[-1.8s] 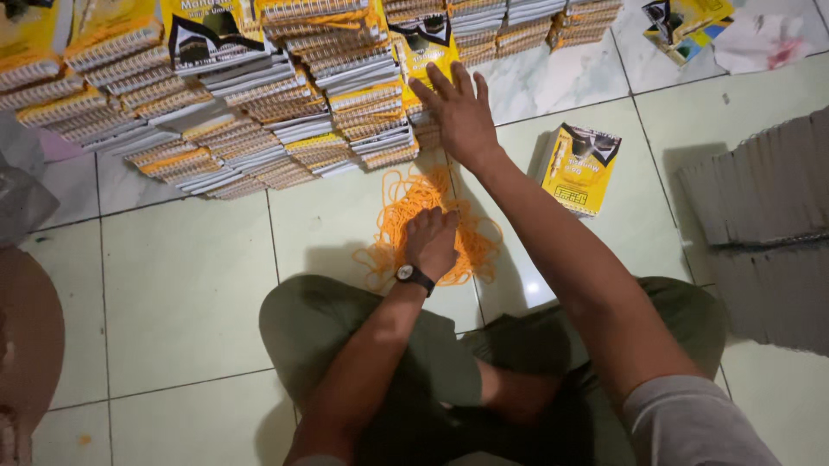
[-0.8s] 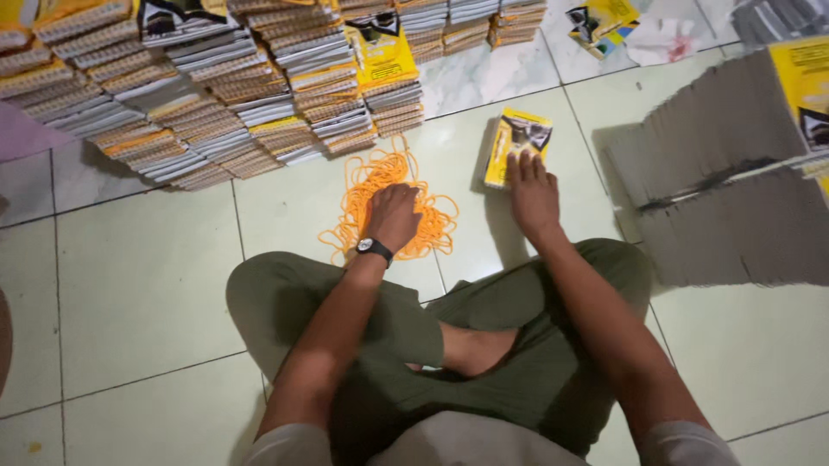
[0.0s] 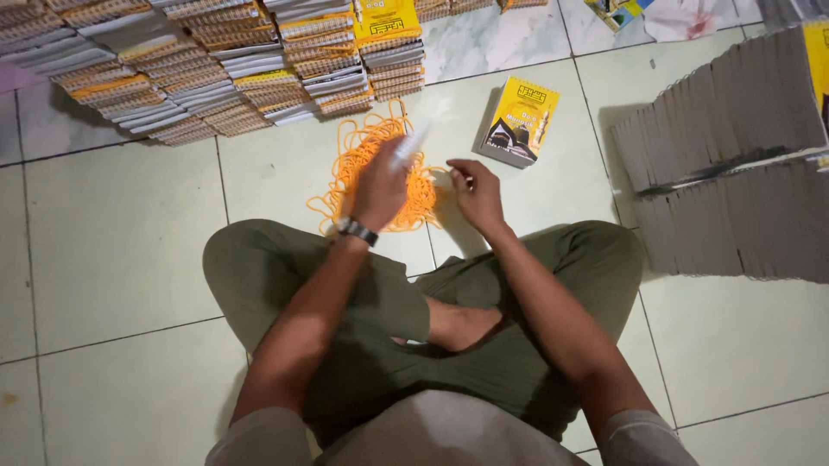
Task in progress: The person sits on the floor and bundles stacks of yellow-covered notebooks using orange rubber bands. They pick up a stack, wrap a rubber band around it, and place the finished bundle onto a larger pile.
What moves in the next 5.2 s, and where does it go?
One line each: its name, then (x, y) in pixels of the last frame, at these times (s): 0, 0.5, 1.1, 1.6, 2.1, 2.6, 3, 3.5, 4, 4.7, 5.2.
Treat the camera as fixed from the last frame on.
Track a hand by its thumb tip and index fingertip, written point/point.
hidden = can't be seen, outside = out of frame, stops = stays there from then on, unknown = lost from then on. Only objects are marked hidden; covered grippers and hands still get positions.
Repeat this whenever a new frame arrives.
yellow spiral notebook: (412, 140) (365, 152) (377, 154) (401, 170) (411, 174) (411, 170) (410, 171) (412, 174) (405, 176) stops
orange cord: hidden (429, 177) (450, 149) (542, 172) (469, 202) (469, 199) (455, 198) (458, 200) (447, 201) (458, 205) (438, 185)
left hand: (402, 169)/(401, 135) (361, 135)/(343, 123) (368, 134)/(362, 125) (401, 154)/(397, 139) (419, 165)/(413, 143) (417, 161)/(413, 142) (419, 165)/(416, 146) (421, 167)/(417, 146) stops
right hand: (453, 170)/(447, 160) (433, 187)/(433, 174) (519, 130)/(513, 143) (751, 158)/(757, 115) (461, 141)/(464, 137) (462, 143)/(465, 142) (463, 139)/(453, 123) (470, 150)/(470, 107) (456, 145)/(452, 112) (467, 149)/(467, 108) (448, 169)/(442, 115)

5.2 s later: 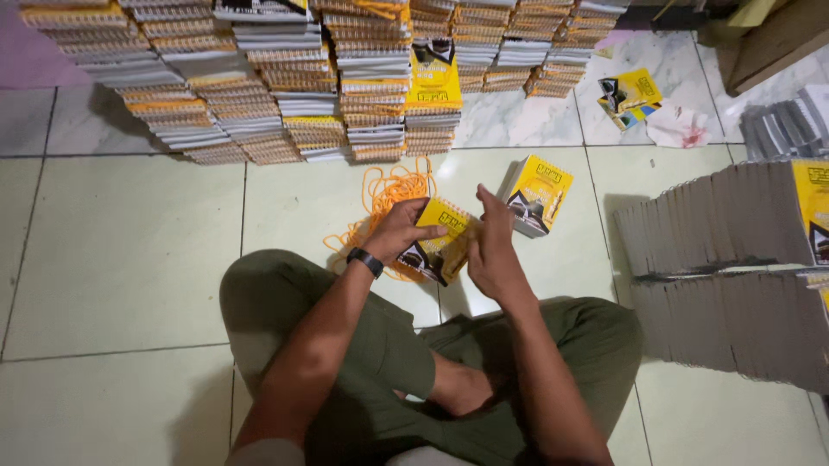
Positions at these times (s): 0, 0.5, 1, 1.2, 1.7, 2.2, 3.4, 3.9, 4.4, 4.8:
yellow spiral notebook: (438, 241) (438, 242) (432, 250) (427, 254) (420, 247) stops
orange cord: (468, 249) (461, 240) (458, 220) (450, 218) (443, 223) (468, 212) (443, 224) (446, 232) stops
left hand: (451, 233)/(450, 212) (452, 238)/(453, 214) (446, 206)/(456, 196) (432, 198)/(443, 200) (325, 157)/(335, 151) (378, 174)/(389, 169) (435, 202)/(445, 203) (406, 179)/(416, 181) stops
right hand: (479, 235)/(481, 186) (472, 242)/(474, 190) (467, 241)/(466, 201) (456, 241)/(455, 207) (511, 231)/(496, 207) (577, 198)/(582, 183) (454, 237)/(454, 230) (489, 272)/(495, 270) (486, 269)/(505, 269) (495, 269)/(508, 268)

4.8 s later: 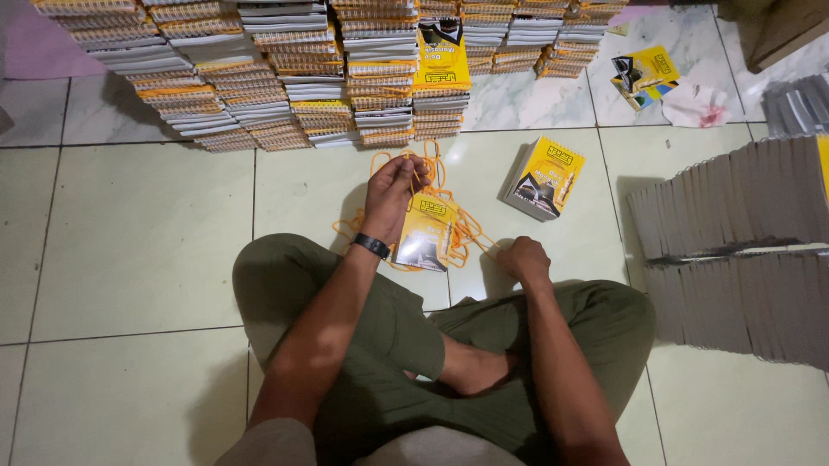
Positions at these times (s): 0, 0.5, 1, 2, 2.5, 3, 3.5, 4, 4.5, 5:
orange cord: (456, 217) (456, 217) (467, 237) (479, 226) (466, 225) (461, 234) (471, 225) (473, 229) (465, 229) (472, 228)
left hand: (411, 161)/(420, 160) (414, 163)/(424, 162) (466, 238)/(468, 243) (474, 227)/(476, 226) (462, 207)/(465, 209) (465, 230)/(463, 230) (468, 220)/(473, 217) (470, 222)/(477, 222) (463, 218)/(466, 210) (471, 218)/(473, 213)
right hand: (504, 254)/(517, 253) (511, 255)/(518, 250) (471, 237)/(469, 214) (489, 217)/(490, 215) (474, 225)/(473, 229) (471, 219)/(465, 225) (476, 217)/(477, 215) (475, 224)/(475, 220) (468, 220)/(468, 217) (478, 217)/(474, 216)

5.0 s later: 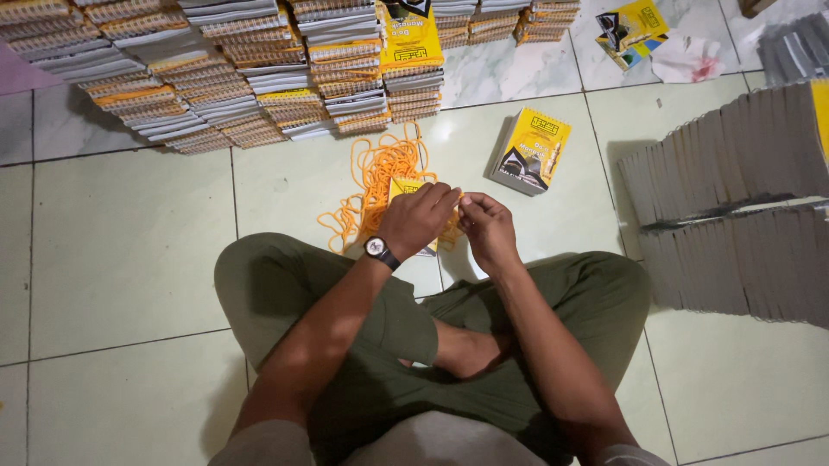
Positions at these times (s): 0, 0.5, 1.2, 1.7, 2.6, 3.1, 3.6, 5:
left hand: (454, 201)/(455, 196) (452, 200)/(443, 205) (441, 195)/(440, 197) (442, 195)/(440, 197) (443, 196)/(445, 195) (444, 195)/(446, 193) (438, 194)/(440, 192) (450, 216)/(445, 213)

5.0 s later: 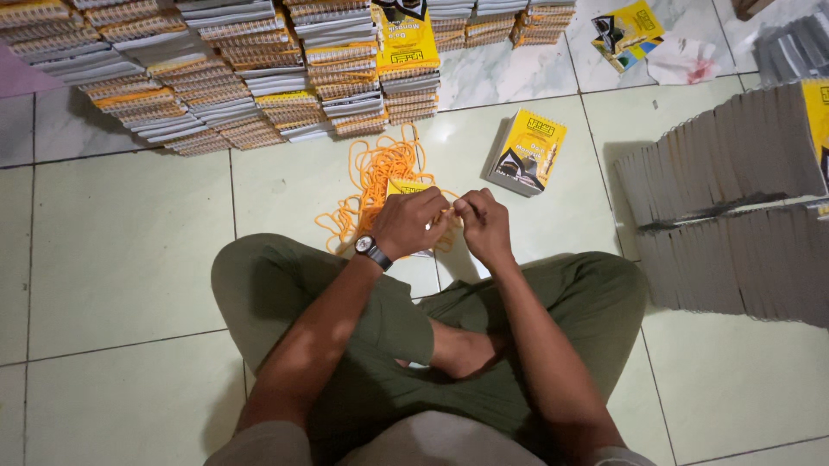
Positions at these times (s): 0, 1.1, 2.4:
orange cord: (449, 211) (444, 210) (501, 220)
left hand: (447, 216)/(443, 213) (442, 218)/(441, 211) (424, 208)/(401, 193)
right hand: (456, 200)/(456, 214) (449, 212)/(435, 203) (591, 192)/(571, 194)

